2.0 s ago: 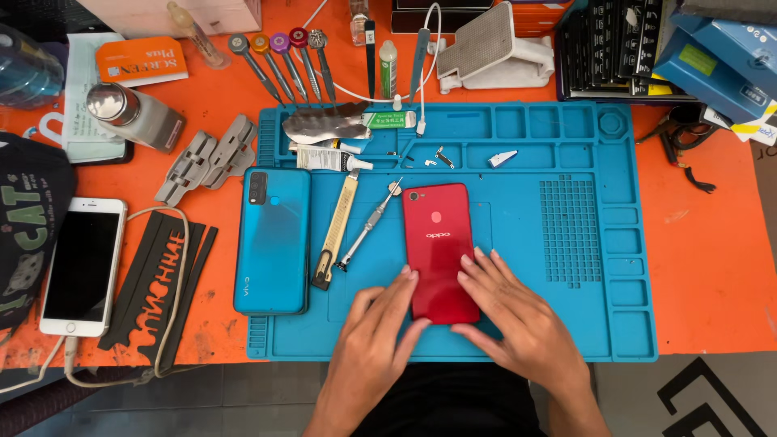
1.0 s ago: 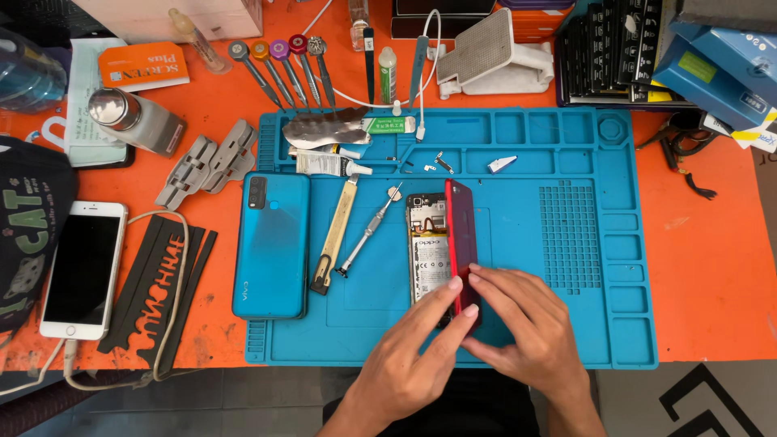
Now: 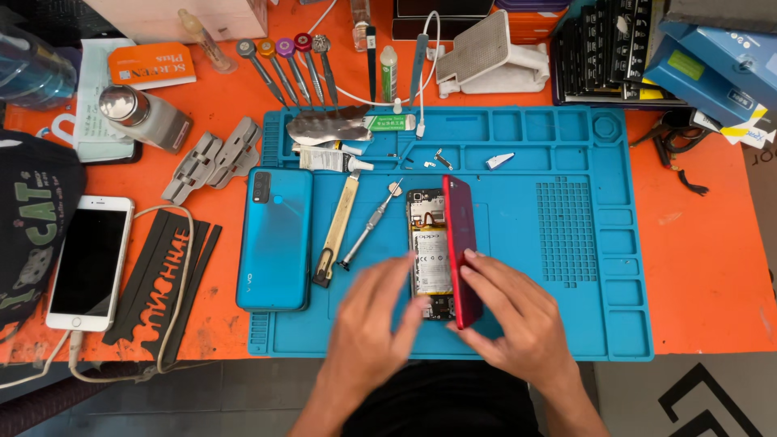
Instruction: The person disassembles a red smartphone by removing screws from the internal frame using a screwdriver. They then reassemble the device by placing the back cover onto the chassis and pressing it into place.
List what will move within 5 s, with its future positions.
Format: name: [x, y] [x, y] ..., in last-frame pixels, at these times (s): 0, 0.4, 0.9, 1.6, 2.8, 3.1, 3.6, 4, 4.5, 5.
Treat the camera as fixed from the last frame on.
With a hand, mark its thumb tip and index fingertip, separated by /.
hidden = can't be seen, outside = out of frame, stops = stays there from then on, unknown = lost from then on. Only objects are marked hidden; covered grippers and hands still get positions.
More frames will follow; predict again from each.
red phone back cover: [461, 250] [440, 248] [410, 251] [425, 263] [384, 260] stops
phone chassis with battery: [430, 254] [430, 254] [430, 254] [430, 254] [479, 262] [477, 263] [447, 260] stops
silver precision screwdriver: [371, 223] [371, 223] [371, 223] [371, 223] [374, 250] [369, 256] [347, 245] [389, 286] [416, 300] [418, 301]
left hand: [425, 298]/[413, 258] [431, 310]/[424, 268] [431, 312]/[403, 256] [440, 336]/[414, 267] [356, 279]/[360, 273] [351, 285]/[360, 276] [330, 279]/[334, 269] [354, 310]/[360, 299] [395, 304]/[393, 291] [411, 312]/[399, 292]
right hand: [444, 324]/[464, 271] [446, 326]/[458, 284] [453, 329]/[454, 294] [511, 323]/[515, 283] [467, 335]/[480, 273] [465, 338]/[474, 272] [434, 333]/[451, 270] [466, 306]/[479, 265] [467, 302]/[470, 285] [462, 302]/[457, 289]

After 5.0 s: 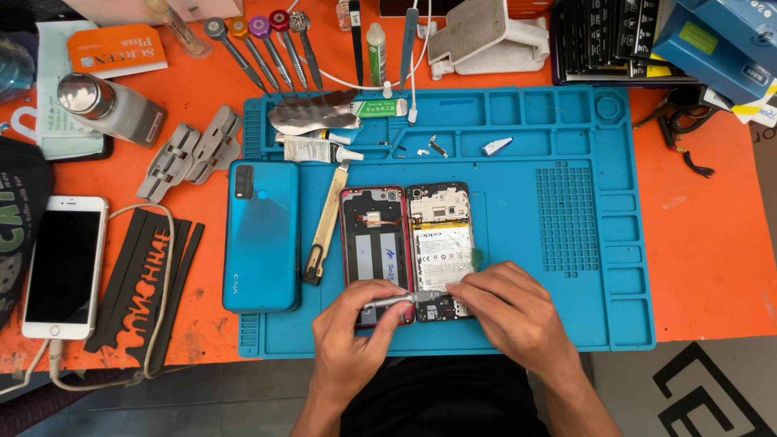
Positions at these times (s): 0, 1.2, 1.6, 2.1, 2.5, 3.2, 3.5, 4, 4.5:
silver precision screwdriver: [413, 297] [438, 308] [433, 299] [430, 297] [438, 295] [447, 290] [438, 289] [432, 288] [424, 307]
small metal bracket: hidden hidden hidden hidden hidden hidden [473, 258] [470, 261] [477, 284]
left hand: [405, 310]/[392, 291] [446, 325]/[430, 319] [435, 318]/[416, 311] [432, 315]/[413, 309] [442, 317]/[425, 306] [453, 304]/[438, 303] [439, 310]/[419, 302] [430, 311]/[410, 301] [412, 325]/[391, 314]
right hand: [459, 298]/[453, 285] [478, 273]/[470, 274] [466, 277]/[466, 269] [470, 277]/[463, 270] [473, 269]/[470, 264] [480, 257]/[471, 251] [516, 240]/[514, 216] [546, 210]/[539, 180] [482, 293]/[485, 279]

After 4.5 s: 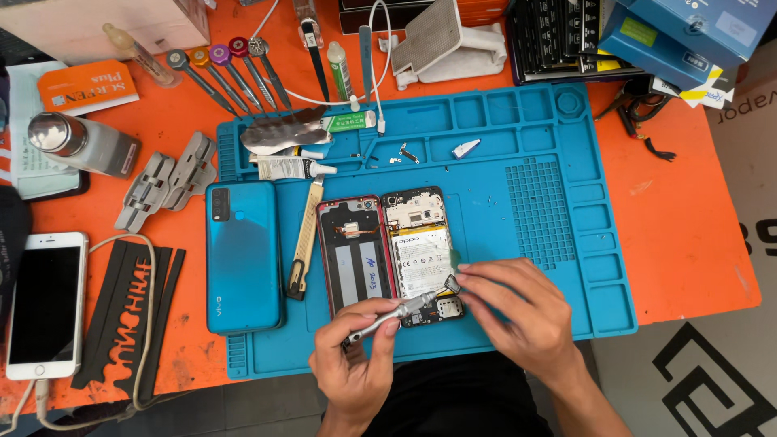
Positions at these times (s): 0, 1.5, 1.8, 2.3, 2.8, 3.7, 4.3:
silver precision screwdriver: [401, 312] [379, 314] [379, 315] [385, 315] [389, 316] [397, 321] [406, 315]
small metal bracket: [452, 284] [441, 297] [441, 300] [446, 302] [448, 304] hidden hidden
left hand: [392, 331]/[371, 322] [369, 321]/[346, 314] [367, 322]/[346, 314] [369, 327]/[348, 317] [374, 329]/[354, 319] [397, 336]/[379, 321] [408, 337]/[399, 323]
right hand: [458, 293]/[459, 279] [477, 291]/[477, 288] [465, 295]/[467, 291] [469, 299]/[466, 288] [467, 300]/[464, 289] [450, 300]/[449, 291] [445, 288]/[453, 291]

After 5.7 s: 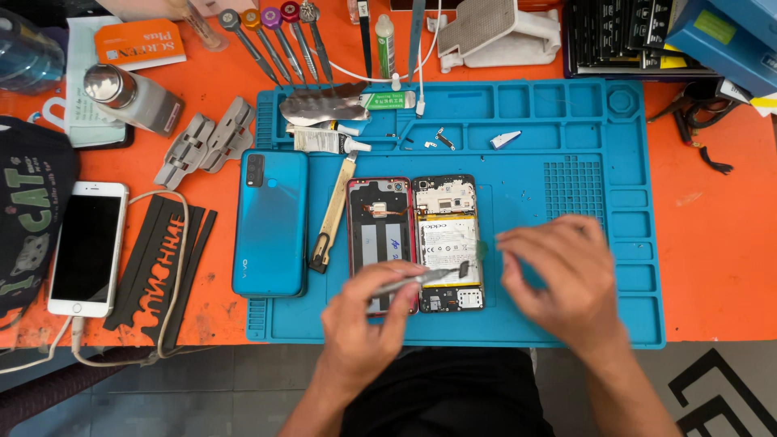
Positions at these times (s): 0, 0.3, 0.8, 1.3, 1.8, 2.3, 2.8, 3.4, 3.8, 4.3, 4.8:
silver precision screwdriver: [413, 279] [359, 183] [379, 138] [387, 145] [415, 168] hidden hidden hidden hidden hidden hidden
small metal bracket: [464, 269] [445, 229] [413, 162] hidden hidden hidden hidden hidden hidden hidden hidden
left hand: [415, 289]/[402, 272] [363, 176]/[341, 145] [382, 127]/[370, 88] [395, 141]/[390, 101] [426, 162]/[417, 148] [420, 159]/[415, 153] [413, 172]/[410, 149] [424, 169]/[416, 149] [417, 167]/[423, 162] [408, 170]/[422, 150] [418, 181]/[428, 161]
right hand: [502, 247]/[502, 247] [538, 218]/[536, 210] [515, 206]/[514, 202] [456, 231]/[443, 204] [463, 231]/[444, 206] [463, 228]/[443, 205] [460, 227]/[443, 201] [468, 213]/[450, 194] [523, 190]/[513, 181] [500, 189]/[503, 183] [503, 176]/[502, 173]

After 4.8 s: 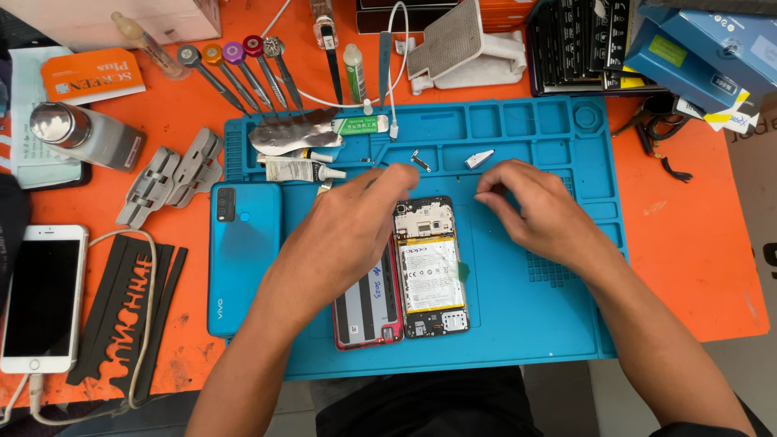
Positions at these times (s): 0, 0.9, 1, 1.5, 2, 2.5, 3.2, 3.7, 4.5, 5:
silver precision screwdriver: hidden hidden hidden [385, 190] [413, 198] [418, 197] [385, 178] [380, 179] [397, 183] hidden
small metal bracket: hidden hidden hidden [444, 203] [476, 201] [480, 200] [433, 183] [421, 188] [426, 193] hidden
left hand: [399, 211]/[408, 192] [390, 196]/[399, 176] [397, 195]/[394, 179] [406, 197]/[367, 155] [429, 208]/[394, 170] [436, 209]/[401, 171] [400, 183]/[365, 139] [398, 184]/[373, 134] [411, 188]/[400, 135] [411, 218]/[470, 168]
right hand: [482, 197]/[481, 194] [468, 201]/[461, 186] [472, 199]/[460, 190] [472, 212]/[478, 177] [488, 213]/[504, 178] [483, 214]/[497, 180] [456, 237]/[443, 215] [468, 249]/[447, 225] [470, 260]/[441, 225] [474, 255]/[448, 229]

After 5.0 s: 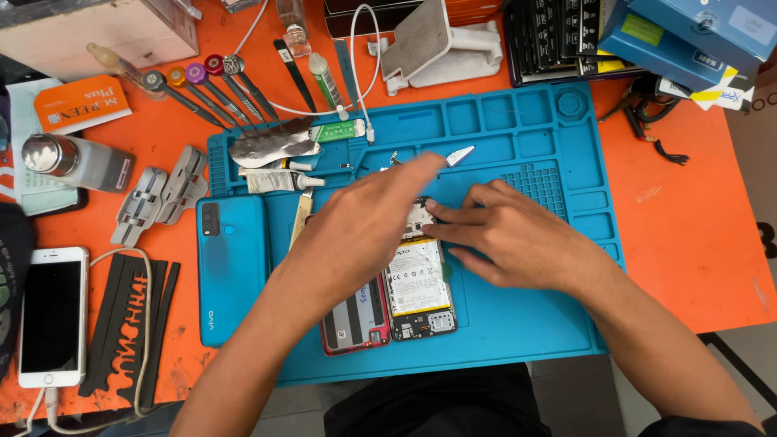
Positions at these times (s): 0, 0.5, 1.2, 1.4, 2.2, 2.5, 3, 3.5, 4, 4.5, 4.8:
left hand: [383, 223]/[436, 169] [372, 208]/[429, 179] [386, 204]/[425, 187] [381, 209]/[431, 188] [392, 200]/[414, 186] [386, 202]/[410, 191] [388, 203]/[406, 196] [401, 197]/[413, 178] [371, 198]/[334, 152] [372, 208]/[332, 166] [372, 211]/[333, 168]
right hand: [456, 255]/[428, 230] [483, 229]/[477, 221] [478, 223]/[474, 224] [463, 222]/[461, 222] [452, 213]/[434, 197] [453, 210]/[432, 197] [445, 220]/[425, 198] [445, 221]/[426, 195] [440, 215]/[425, 190] [440, 220]/[433, 185] [438, 223]/[435, 182]

